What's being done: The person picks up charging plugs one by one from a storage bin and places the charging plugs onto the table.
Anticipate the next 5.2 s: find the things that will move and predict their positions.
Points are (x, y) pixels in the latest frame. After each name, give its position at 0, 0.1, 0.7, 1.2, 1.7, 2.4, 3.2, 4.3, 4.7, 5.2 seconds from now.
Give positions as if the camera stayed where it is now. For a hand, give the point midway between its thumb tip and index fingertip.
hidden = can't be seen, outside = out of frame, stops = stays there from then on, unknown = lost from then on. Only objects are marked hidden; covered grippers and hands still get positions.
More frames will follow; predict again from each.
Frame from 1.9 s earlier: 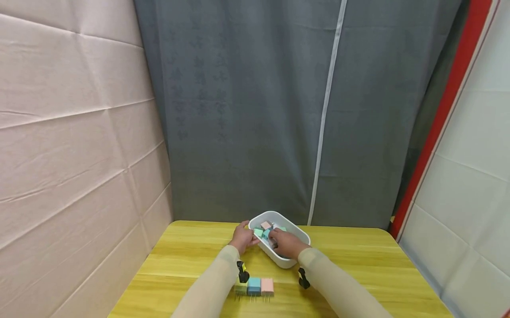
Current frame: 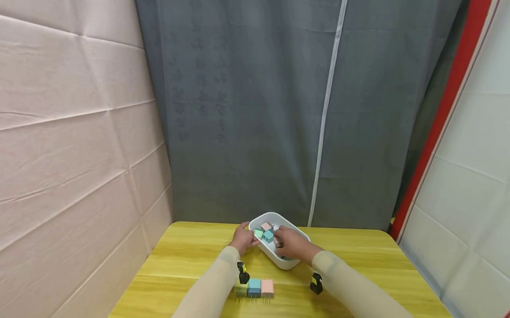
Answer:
mauve charging plug: (277, 240) (277, 241) (277, 245) (278, 250) (278, 256) (277, 267) (278, 276) (276, 284) stops
right hand: (275, 247) (276, 248) (275, 252) (276, 256) (274, 263) (274, 276) (273, 284) (273, 293) stops

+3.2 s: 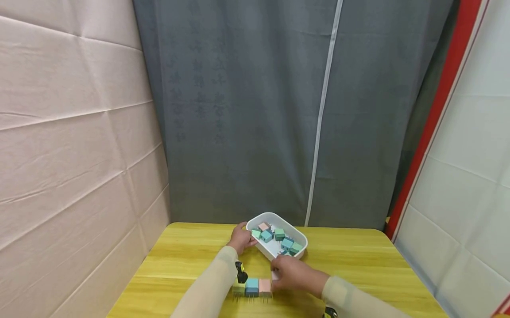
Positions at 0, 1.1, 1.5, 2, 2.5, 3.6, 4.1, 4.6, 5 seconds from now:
mauve charging plug: (275, 275) (274, 284) stops
right hand: (270, 283) (270, 292) (270, 293) (270, 293) (271, 285) (275, 235) stops

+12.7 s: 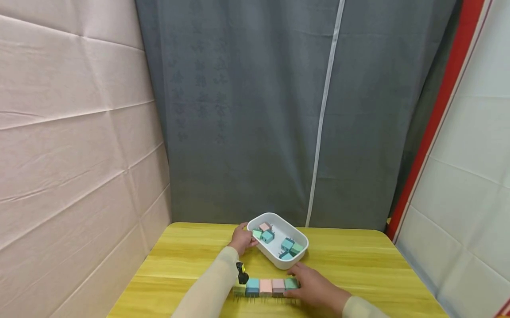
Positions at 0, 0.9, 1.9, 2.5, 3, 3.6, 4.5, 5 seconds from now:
right hand: (285, 287) (294, 249) (290, 251) (289, 250) (289, 250) (287, 247) (292, 249) (296, 254)

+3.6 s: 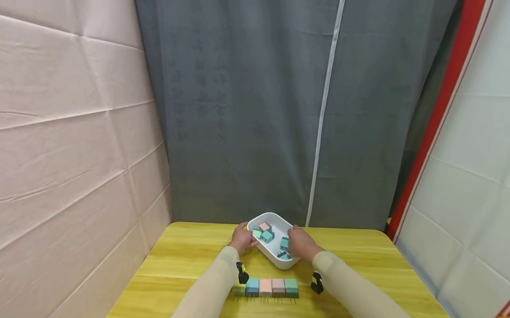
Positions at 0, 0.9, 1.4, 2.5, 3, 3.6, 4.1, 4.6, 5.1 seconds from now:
green charging plug: hidden (295, 244) (299, 250) (303, 266) (304, 273) (303, 277) (301, 281) stops
right hand: (287, 247) (292, 249) (295, 254) (298, 271) (299, 279) (299, 284) (298, 289) stops

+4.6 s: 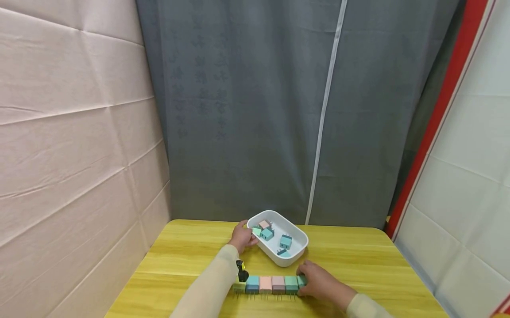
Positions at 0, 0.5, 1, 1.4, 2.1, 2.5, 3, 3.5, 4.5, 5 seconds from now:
blue charging plug: (285, 241) (285, 241) (285, 241) (285, 241) (285, 241) (283, 238) (282, 238) (283, 239) (289, 241) (294, 246)
right hand: (298, 289) (296, 289) (295, 284) (295, 264) (283, 240) (281, 242) (279, 246) (279, 244) (285, 247) (290, 253)

